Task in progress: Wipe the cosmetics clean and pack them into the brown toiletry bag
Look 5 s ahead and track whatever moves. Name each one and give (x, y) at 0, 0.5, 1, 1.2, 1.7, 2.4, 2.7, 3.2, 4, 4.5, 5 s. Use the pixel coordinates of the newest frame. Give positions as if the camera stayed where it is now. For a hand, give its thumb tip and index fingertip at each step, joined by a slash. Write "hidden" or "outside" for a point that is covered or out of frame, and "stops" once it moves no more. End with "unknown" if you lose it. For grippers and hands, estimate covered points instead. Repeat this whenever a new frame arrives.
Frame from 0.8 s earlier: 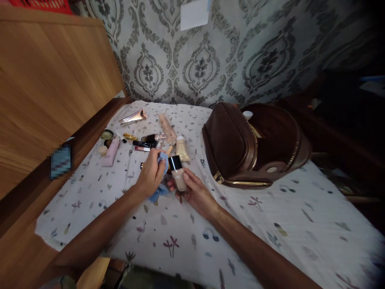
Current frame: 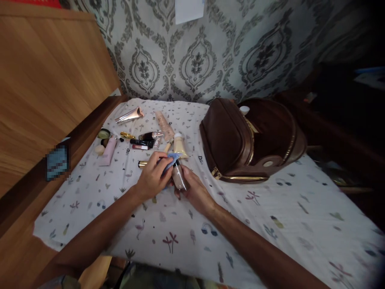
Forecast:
blue cleaning cloth: (171, 160) (191, 179) (183, 171) (164, 167) (188, 172) (181, 175) (164, 168) (184, 188) (166, 163) (189, 185) (192, 186)
beige foundation bottle with black cap: (179, 177) (184, 162) (183, 167) (180, 171) (183, 170) (186, 174) (181, 176) (188, 167) (187, 171) (192, 169) (196, 169)
left hand: (171, 165)/(174, 160) (184, 185)/(192, 184) (175, 172)/(182, 172) (164, 159)/(169, 156) (178, 176)/(186, 175) (177, 173)/(182, 170) (165, 161)/(167, 159) (182, 190)/(186, 195) (166, 163)/(168, 157) (183, 188)/(192, 188) (186, 186)/(192, 186)
right hand: (184, 168)/(172, 170) (193, 161)/(182, 162) (186, 165)/(183, 166) (182, 168)/(177, 167) (185, 168)/(184, 165) (185, 169)/(185, 171) (181, 172)/(176, 174) (189, 163)/(187, 167) (189, 164)/(187, 167) (195, 160)/(192, 165) (197, 160)/(188, 162)

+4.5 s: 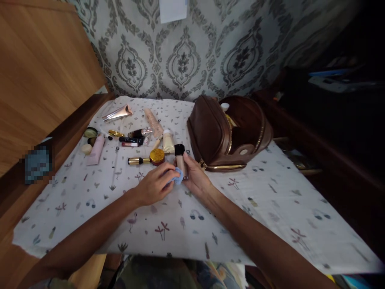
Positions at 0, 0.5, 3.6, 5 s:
blue cleaning cloth: (178, 176) (180, 176) (216, 153) (219, 155)
beige foundation bottle with black cap: (180, 161) (184, 161) (264, 111) (235, 120)
left hand: (172, 179)/(180, 178) (175, 177)/(181, 177) (214, 154)/(228, 143) (213, 153)/(231, 143)
right hand: (182, 152)/(180, 158) (185, 153)/(177, 155) (259, 106)/(274, 103) (231, 125)/(231, 118)

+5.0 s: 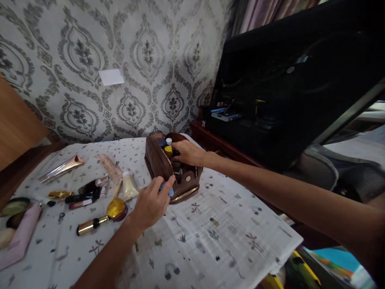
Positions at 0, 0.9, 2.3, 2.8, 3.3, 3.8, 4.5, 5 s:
right hand: (173, 158)/(172, 152) (187, 156)/(181, 157) (186, 157)/(182, 158) (188, 158)/(182, 157) (185, 158)/(177, 155) (182, 162)/(169, 157) (186, 164)/(171, 159) (183, 162)/(168, 156)

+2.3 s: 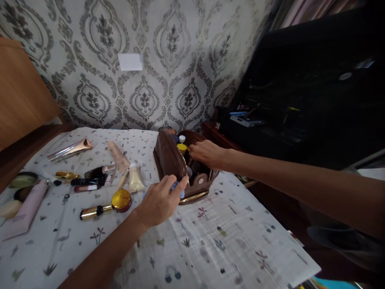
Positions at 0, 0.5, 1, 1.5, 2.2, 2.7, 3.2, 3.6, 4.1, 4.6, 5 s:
right hand: (200, 158)/(195, 158) (203, 159)/(195, 157) (199, 158)/(190, 155) (193, 163)/(180, 154) (198, 165)/(181, 157) (195, 162)/(179, 154) (194, 163)/(188, 147) (199, 159)/(195, 154) (199, 158)/(193, 156) stops

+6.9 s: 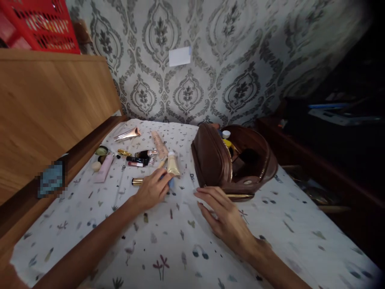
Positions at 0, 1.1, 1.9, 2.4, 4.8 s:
blue cleaning cloth: (171, 182) (150, 169) (123, 165) (122, 161) (166, 194)
dark serum bottle with silver cap: (146, 153) (146, 153) (146, 153) (146, 153) (176, 195)
left hand: (166, 182)/(173, 177) (155, 157)/(156, 151) (119, 149)/(120, 153) (115, 150)/(118, 148) (161, 174)/(168, 170)
right hand: (202, 201)/(193, 195) (159, 181)/(159, 173) (160, 180)/(159, 172) (160, 179)/(159, 173) (167, 220)/(173, 217)

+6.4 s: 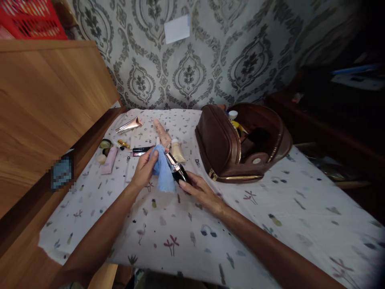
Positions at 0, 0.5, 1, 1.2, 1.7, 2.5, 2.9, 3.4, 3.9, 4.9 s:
blue cleaning cloth: (163, 170) (167, 176) (162, 179) (168, 176) (175, 171) (171, 182) (177, 178) (168, 180) (166, 173) (167, 171)
dark serum bottle with silver cap: (177, 170) (180, 175) (177, 180) (183, 172) (187, 172) (183, 182) (188, 181) (192, 174) (192, 173) (187, 167)
left hand: (160, 151)/(169, 152) (173, 161)/(179, 167) (167, 159)/(168, 172) (175, 166)/(177, 173) (184, 174)/(181, 177) (183, 188)/(184, 186) (191, 192)/(184, 181) (177, 165)/(182, 182) (168, 158)/(172, 169) (175, 161)/(172, 162)
right hand: (178, 181)/(178, 181) (180, 181)/(177, 190) (173, 188)/(170, 182) (176, 182)/(174, 176) (176, 184)/(181, 177) (187, 176)/(186, 172) (187, 172)/(191, 174) (195, 166)/(198, 165) (197, 163)/(201, 167) (204, 166)/(200, 156)

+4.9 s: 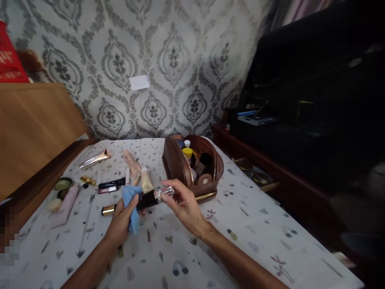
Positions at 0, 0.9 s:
blue cleaning cloth: (132, 205) (186, 210)
dark serum bottle with silver cap: (153, 197) (220, 206)
left hand: (139, 193)/(139, 194) (197, 201)/(189, 194)
right hand: (162, 195)/(159, 185) (240, 211)/(240, 200)

